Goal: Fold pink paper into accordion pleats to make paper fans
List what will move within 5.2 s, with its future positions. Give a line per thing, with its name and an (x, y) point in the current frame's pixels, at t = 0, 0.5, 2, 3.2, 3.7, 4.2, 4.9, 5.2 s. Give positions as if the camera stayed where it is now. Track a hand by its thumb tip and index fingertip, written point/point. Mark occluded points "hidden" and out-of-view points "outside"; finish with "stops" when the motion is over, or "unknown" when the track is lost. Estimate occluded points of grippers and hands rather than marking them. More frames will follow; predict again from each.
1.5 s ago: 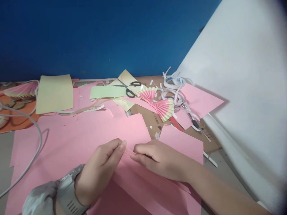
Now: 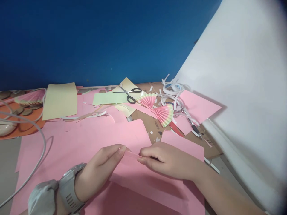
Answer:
pink paper sheet with creases: (147, 179) (147, 177) (130, 165) (125, 161) (124, 161) (124, 159) (127, 158) (122, 157)
left hand: (126, 147)/(124, 161) (125, 145)/(122, 157) (125, 150)/(126, 154) (88, 157)/(106, 153) (95, 179)/(105, 151) (97, 187)/(103, 153) (127, 146)/(125, 149) (109, 148)/(113, 151)
right hand: (141, 158)/(158, 162) (140, 156)/(156, 162) (135, 150)/(135, 153) (147, 152)/(137, 150) (163, 154)/(149, 146) (154, 142)/(148, 147) (142, 143)/(140, 145) (147, 144)/(143, 148)

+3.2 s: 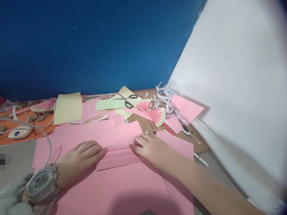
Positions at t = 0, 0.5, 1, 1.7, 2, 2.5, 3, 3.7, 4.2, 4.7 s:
pink paper sheet with creases: (124, 157) (123, 157) (123, 156) (126, 155) (121, 154) (118, 156) stops
left hand: (92, 155)/(107, 151) (98, 172)/(107, 149) (100, 180)/(105, 150) (126, 144)/(124, 148) (110, 146)/(113, 150) unknown
right hand: (143, 149)/(134, 148) (157, 151)/(144, 144) (149, 141)/(144, 145) (138, 141)/(137, 144) (143, 143)/(140, 146) (149, 149)/(136, 144) (140, 142)/(139, 147) (148, 154)/(137, 146) (144, 156)/(135, 149) (133, 158)/(125, 145)

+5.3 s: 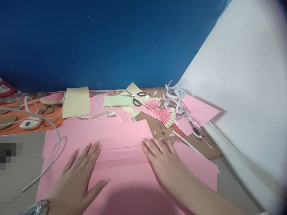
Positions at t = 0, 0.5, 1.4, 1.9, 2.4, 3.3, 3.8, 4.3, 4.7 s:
pink paper sheet with creases: (122, 156) (125, 155) (126, 156) (128, 159) (131, 156) (132, 153) (129, 155) (129, 157) (127, 152)
left hand: (104, 178)/(101, 147) (104, 167)/(106, 145) (108, 143)/(104, 151) (108, 143)/(109, 149) (110, 146)/(111, 147) (125, 155)/(113, 174) unknown
right hand: (155, 158)/(142, 143) (147, 147)/(142, 144) (145, 145)/(144, 146) (146, 139)/(155, 151) (149, 135)/(155, 146) (144, 146)/(132, 138) (141, 146)/(133, 144) (138, 150)/(137, 156) (143, 145)/(143, 152)

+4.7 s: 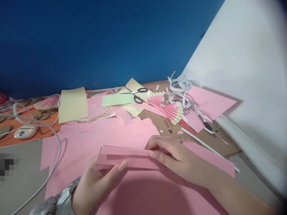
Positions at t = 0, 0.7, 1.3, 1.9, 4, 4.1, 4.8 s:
pink paper sheet with creases: (132, 158) (138, 162) (136, 166) (141, 176) (131, 167) (131, 168) (138, 170)
left hand: (127, 162)/(128, 166) (117, 167)/(125, 162) (117, 171)/(128, 164) (115, 163)/(123, 159) unknown
right hand: (150, 149)/(150, 156) (156, 170)/(153, 173) (155, 168)/(145, 162) (163, 157)/(150, 156) (143, 157)/(126, 151) (139, 160)/(126, 153) (140, 162)/(152, 170)

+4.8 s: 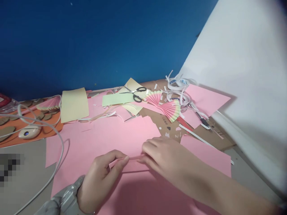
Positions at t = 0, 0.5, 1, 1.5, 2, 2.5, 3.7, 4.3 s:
pink paper sheet with creases: (138, 164) (145, 165) (144, 163) (147, 172) (146, 162) (138, 166) (139, 166) (136, 165)
left hand: (127, 156)/(127, 164) (122, 152)/(117, 167) (120, 147)/(118, 161) (120, 149)/(112, 163) (119, 160)/(126, 158) (114, 178)/(123, 181) (121, 176)/(128, 178) (119, 176)/(120, 179)
right hand: (140, 157)/(152, 164) (165, 151)/(176, 160) (169, 151)/(156, 147) (178, 161)/(164, 172) (172, 155)/(164, 157) (168, 166)/(167, 175) (157, 170)/(155, 176) (157, 165)/(161, 176)

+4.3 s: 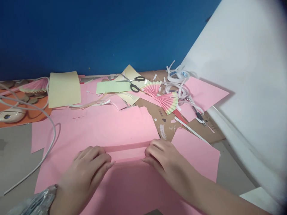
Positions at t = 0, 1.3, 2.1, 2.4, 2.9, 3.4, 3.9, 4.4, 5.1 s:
pink paper sheet with creases: (128, 153) (127, 154) (129, 153) (132, 151) (134, 150) (139, 156) (135, 171) (135, 173) (133, 168)
left hand: (111, 164)/(111, 166) (108, 160)/(103, 166) (106, 160)/(104, 160) (104, 164)/(120, 165) (120, 166)/(122, 164) (126, 158)/(127, 154) (130, 159)/(126, 170) (136, 163)/(131, 174) (137, 150)/(135, 167)
right hand: (149, 154)/(152, 165) (148, 152)/(158, 158) (152, 151)/(155, 156) (157, 150)/(155, 153) (163, 154)/(154, 154) (165, 146)/(165, 155) (145, 158)/(155, 162) (141, 161)/(150, 168) (145, 147)/(146, 157)

